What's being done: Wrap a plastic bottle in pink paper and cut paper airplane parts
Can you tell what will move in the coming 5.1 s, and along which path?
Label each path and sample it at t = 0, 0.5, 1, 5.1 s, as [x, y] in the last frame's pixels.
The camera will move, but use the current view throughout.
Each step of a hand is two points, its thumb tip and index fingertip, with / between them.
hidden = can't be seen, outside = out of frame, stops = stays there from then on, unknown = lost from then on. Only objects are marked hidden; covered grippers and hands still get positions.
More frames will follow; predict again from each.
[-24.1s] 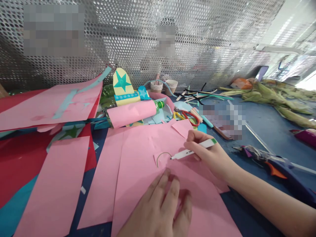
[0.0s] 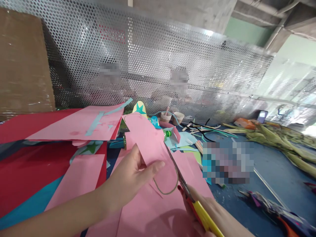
pink paper strip with drawn curves: [151, 150] [150, 150] [150, 154] [169, 197]
left hand: [165, 159]/[161, 150] [165, 161]/[162, 151] [167, 163]/[167, 153] [171, 161]/[163, 180]

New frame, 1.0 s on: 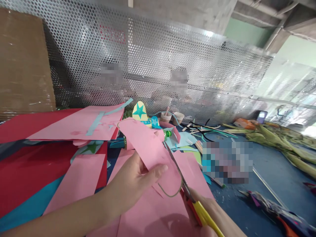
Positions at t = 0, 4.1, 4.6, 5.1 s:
pink paper strip with drawn curves: [151, 153] [169, 196] [147, 193] [148, 196]
left hand: [168, 163]/[167, 153] [172, 161]/[163, 179] [161, 154]/[151, 168] [164, 156]/[148, 175]

